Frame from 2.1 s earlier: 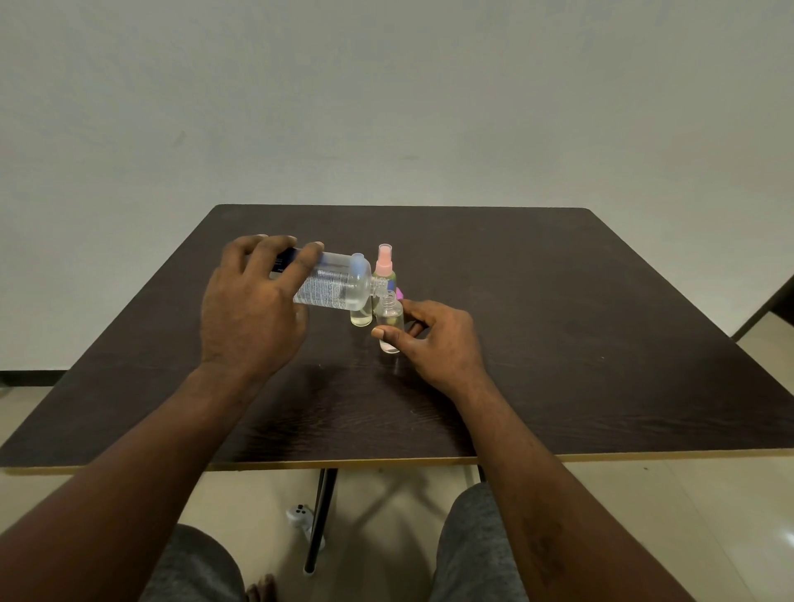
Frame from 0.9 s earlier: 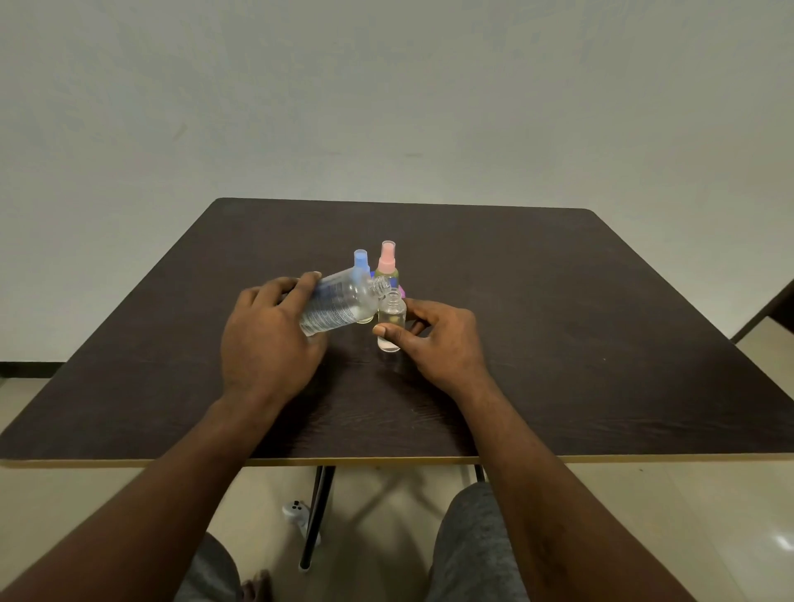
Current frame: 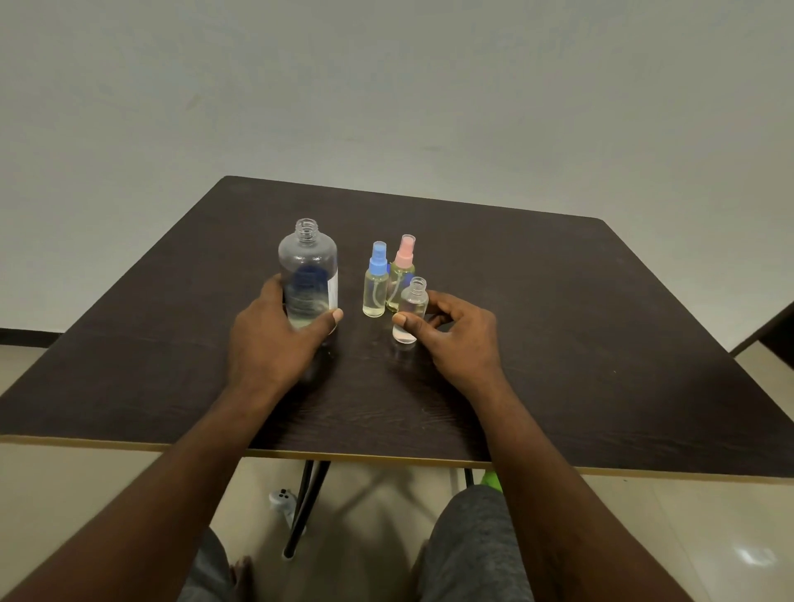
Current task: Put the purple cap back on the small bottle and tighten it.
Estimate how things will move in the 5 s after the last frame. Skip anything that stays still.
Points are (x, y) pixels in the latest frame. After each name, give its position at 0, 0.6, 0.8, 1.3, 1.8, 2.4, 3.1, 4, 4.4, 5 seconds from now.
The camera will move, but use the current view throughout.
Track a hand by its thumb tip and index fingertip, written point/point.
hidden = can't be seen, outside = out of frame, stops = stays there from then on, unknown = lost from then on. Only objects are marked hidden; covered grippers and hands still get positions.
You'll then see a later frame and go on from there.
small clear bottle for purple sprayer: (411, 312) (412, 310) (407, 313) (403, 314) (399, 314) (398, 312) (397, 313) (388, 310) (388, 313) (397, 316)
purple spray cap with tube: hidden hidden hidden hidden hidden (427, 288) (490, 255) (463, 268) (459, 268) (427, 266)
left hand: (339, 311)/(297, 281) (374, 351)/(367, 336) (404, 350)/(392, 314) (409, 331)/(390, 323) (410, 331)/(387, 327) (408, 331)/(387, 327) (409, 328)/(385, 329) (398, 324)/(378, 324) (395, 323)/(375, 326) (407, 330)/(385, 330)
right hand: (401, 314)/(408, 295) (401, 313)/(410, 293) (397, 317)/(405, 293) (403, 313)/(410, 293) (416, 291)/(425, 279) (426, 286)/(418, 273) (494, 255)/(483, 245) (463, 270)/(467, 251) (458, 268)/(464, 249) (432, 273)/(428, 254)

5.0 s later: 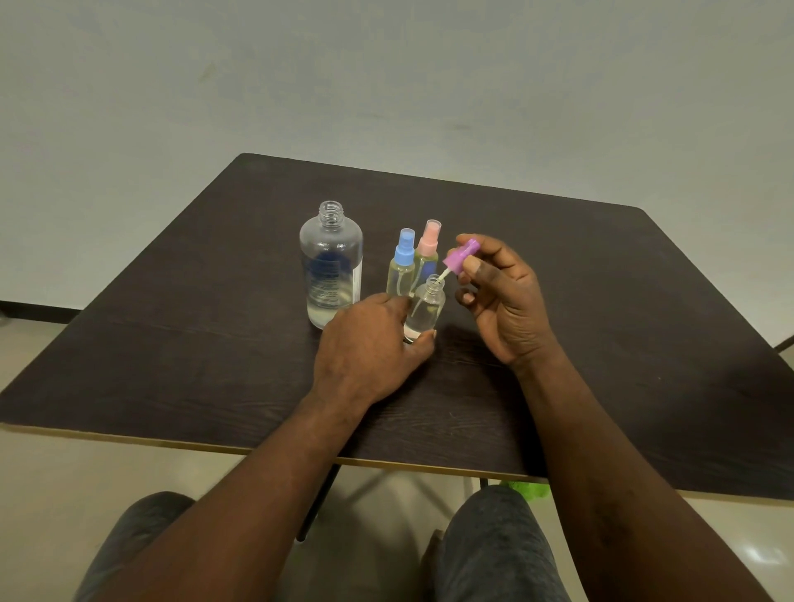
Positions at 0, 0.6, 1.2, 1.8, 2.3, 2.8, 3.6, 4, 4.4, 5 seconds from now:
purple spray cap with tube: (460, 257) (436, 274) stops
left hand: (435, 326)/(411, 326) (438, 328)/(411, 324) (436, 328)/(409, 326) (436, 328)/(411, 326) (435, 327)/(410, 327) (434, 326)/(411, 324) (452, 328)/(415, 303) (448, 327)/(418, 307) (444, 327)/(416, 301) (445, 328)/(414, 299)
right hand: (465, 265)/(461, 244) (441, 277)/(435, 262) (454, 275)/(432, 252) (465, 272)/(437, 260) (468, 266)/(446, 260) (435, 287)/(419, 270) (422, 301)/(424, 282) (431, 291)/(418, 280) (428, 297)/(420, 280) (422, 293)/(419, 281)

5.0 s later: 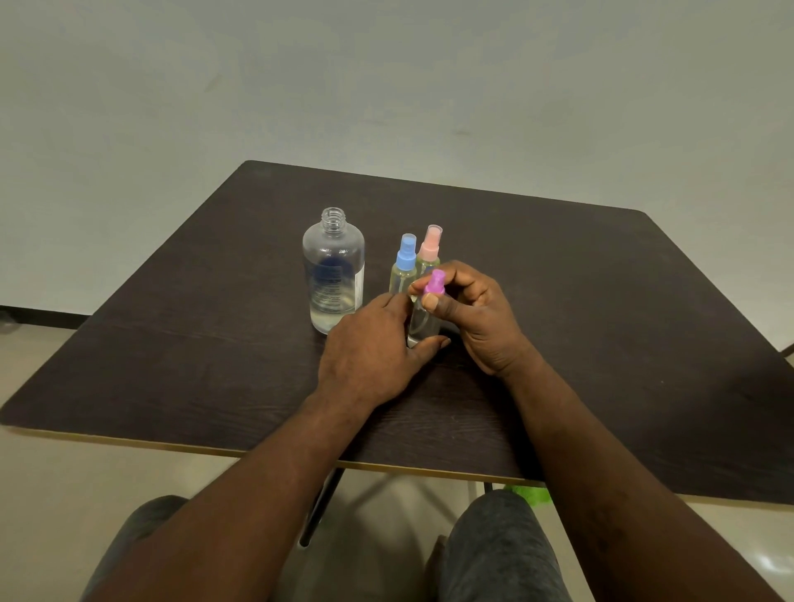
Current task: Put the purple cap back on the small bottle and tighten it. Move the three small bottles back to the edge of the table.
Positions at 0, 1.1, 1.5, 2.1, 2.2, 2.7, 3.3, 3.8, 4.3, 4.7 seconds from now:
small clear bottle for purple sprayer: (424, 321) (471, 309) (486, 301) (484, 296) (491, 289) (557, 227) (552, 194) (551, 189) stops
purple spray cap with tube: (435, 283) (482, 275) (496, 268) (494, 263) (500, 257) (568, 201) (563, 169) stops
small spray bottle with blue top: (403, 274) (403, 274) (403, 274) (417, 275) (433, 265) (519, 215) (518, 183) stops
small spray bottle with pink top: (428, 262) (428, 262) (428, 262) (442, 264) (459, 252) (539, 209) (534, 181) stops
left hand: (446, 332)/(416, 304) (429, 341)/(422, 316) (422, 322)/(369, 269) (448, 288)/(426, 264) (468, 277)/(450, 254) (541, 233)/(530, 213) (540, 200)/(526, 182) (540, 195)/(529, 178) stops
right hand: (424, 297)/(421, 286) (458, 318)/(469, 291) (473, 310)/(482, 286) (473, 304)/(484, 279) (484, 293)/(493, 269) (548, 229)/(557, 215) (546, 195)/(555, 185) (547, 188)/(555, 181) stops

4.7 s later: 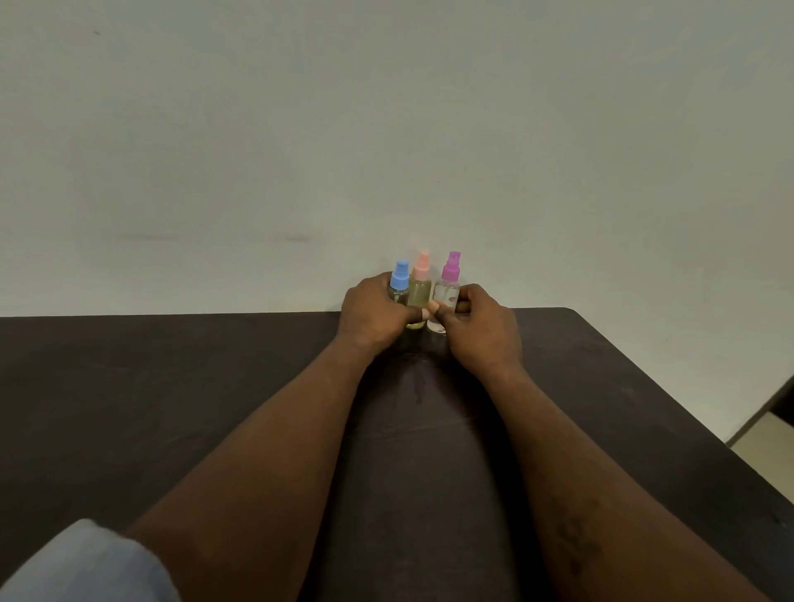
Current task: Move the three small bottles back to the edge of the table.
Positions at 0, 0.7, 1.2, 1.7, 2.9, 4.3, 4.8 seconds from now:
small spray bottle with blue top: (398, 295) (388, 296) (387, 294) (392, 293) (382, 292) (381, 289) (383, 297)
left hand: (431, 310)/(413, 296) (422, 309)/(410, 286) (428, 307)/(406, 287) (434, 309)/(404, 283) (412, 300)/(387, 290) (398, 308)/(370, 289) (392, 351)/(359, 316)
right hand: (434, 299)/(449, 296) (432, 301)/(449, 298) (433, 302)/(449, 297) (433, 304)/(447, 296) (421, 316)/(447, 294) (429, 316)/(446, 305) (450, 319)/(475, 303)

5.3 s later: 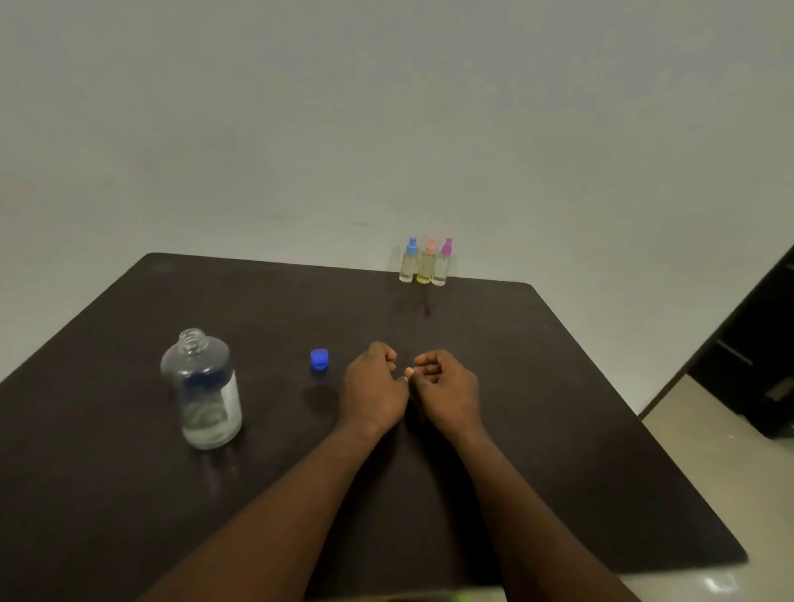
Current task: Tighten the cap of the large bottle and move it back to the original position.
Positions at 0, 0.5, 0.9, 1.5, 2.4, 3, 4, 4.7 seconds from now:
large clear plastic bottle: (202, 391) (202, 391) (202, 391) (204, 392) (221, 400) stops
blue screw cap: (319, 359) (319, 359) (319, 359) (272, 360) (210, 351) (215, 349) (237, 355) (241, 357)
left hand: (401, 376)/(394, 361) (298, 455)/(304, 454) (184, 454)/(138, 448) (219, 429)/(183, 387) (229, 442)/(194, 384) (229, 443)/(192, 384) (252, 406)/(211, 347) (255, 400)/(213, 349)
right hand: (412, 376)/(415, 370) (338, 433)/(337, 433) (301, 393)/(326, 366) (258, 368)/(272, 351) (213, 352)/(198, 335) (215, 351)/(204, 336) (112, 322)/(188, 337) (152, 333)/(196, 348)

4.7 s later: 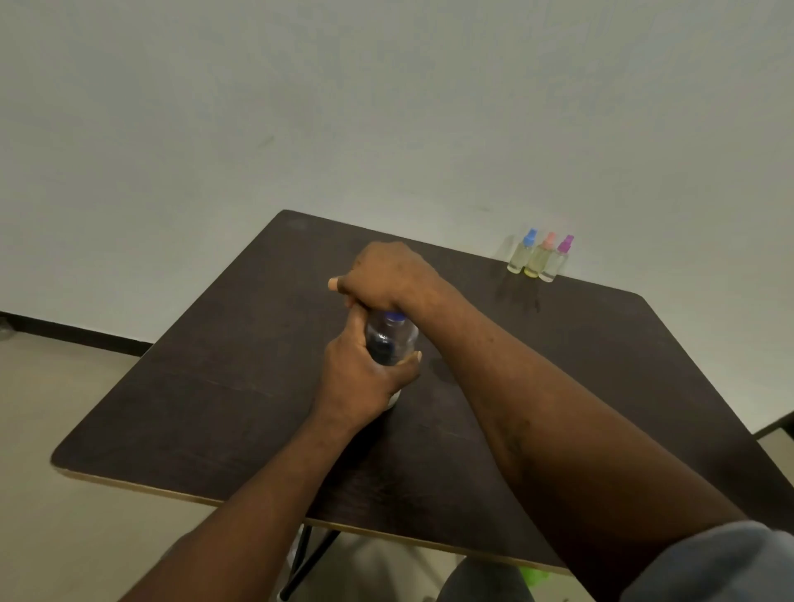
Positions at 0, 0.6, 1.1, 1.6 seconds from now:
large clear plastic bottle: (390, 349) (391, 349) (408, 349) (484, 313)
blue screw cap: (395, 315) (392, 315) (419, 309) (495, 276)
left hand: (421, 356)/(385, 304) (421, 363)/(391, 303) (417, 390)/(392, 355) (482, 333)/(465, 324)
right hand: (332, 281)/(362, 301) (373, 224)/(373, 272) (393, 358)/(421, 304) (482, 324)/(486, 308)

